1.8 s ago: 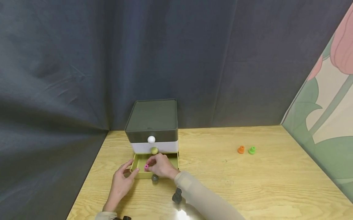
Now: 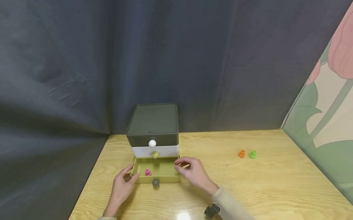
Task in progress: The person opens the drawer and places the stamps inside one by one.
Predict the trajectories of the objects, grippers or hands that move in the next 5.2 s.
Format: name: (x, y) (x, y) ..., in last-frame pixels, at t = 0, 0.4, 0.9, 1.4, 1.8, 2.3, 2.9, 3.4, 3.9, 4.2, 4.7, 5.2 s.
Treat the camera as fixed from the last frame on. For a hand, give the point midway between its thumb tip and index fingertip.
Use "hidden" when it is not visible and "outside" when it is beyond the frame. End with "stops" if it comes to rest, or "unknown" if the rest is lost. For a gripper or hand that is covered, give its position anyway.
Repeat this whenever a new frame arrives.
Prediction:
orange stamp: (242, 154) (242, 154) (242, 154) (242, 154) (242, 154) (242, 154) (241, 153) (239, 155) (230, 157) (223, 158) (204, 164) (183, 167)
right hand: (178, 166) (195, 164) (214, 162) (234, 157) (245, 150) (248, 149) (245, 152) (244, 154) (235, 154) (228, 156) (208, 162) (188, 165)

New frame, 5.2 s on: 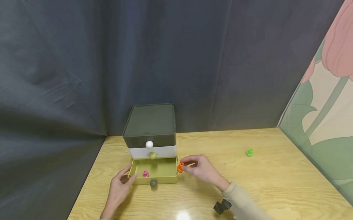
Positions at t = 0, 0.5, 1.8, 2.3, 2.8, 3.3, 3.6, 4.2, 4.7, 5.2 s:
orange stamp: (180, 167) (169, 167) (155, 172) stops
right hand: (185, 166) (173, 166) (158, 172) (157, 173) (159, 171) (164, 168) (168, 167) (179, 166) (190, 163) (204, 162)

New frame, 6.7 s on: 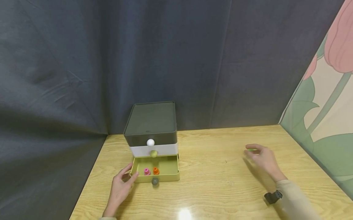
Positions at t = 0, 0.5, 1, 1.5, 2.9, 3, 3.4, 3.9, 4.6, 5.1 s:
green stamp: (251, 150) (251, 150) (251, 150) (251, 149) (242, 150) (241, 150) (233, 152) (223, 155) (212, 158) (207, 160)
right hand: (249, 149) (256, 147) (256, 146) (256, 147) (246, 147) (245, 148) (237, 150) (227, 153) (217, 156) (211, 158)

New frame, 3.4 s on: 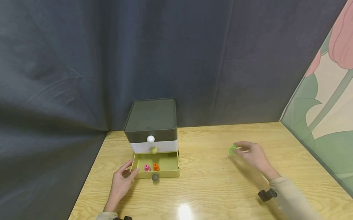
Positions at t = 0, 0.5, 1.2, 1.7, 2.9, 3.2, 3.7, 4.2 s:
green stamp: (233, 150) (223, 153) (212, 155) (207, 157) (184, 160) (177, 161) (168, 162) (165, 163)
right hand: (238, 148) (227, 151) (217, 153) (211, 155) (187, 159) (180, 160) (172, 161) (168, 162)

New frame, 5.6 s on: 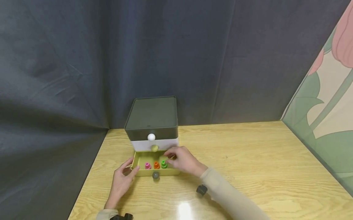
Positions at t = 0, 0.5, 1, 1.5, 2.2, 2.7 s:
left hand: (140, 162) (140, 163) (140, 162) (139, 163) (158, 178) (161, 178)
right hand: (169, 159) (185, 151) (207, 146) (228, 147) (238, 155) (238, 158)

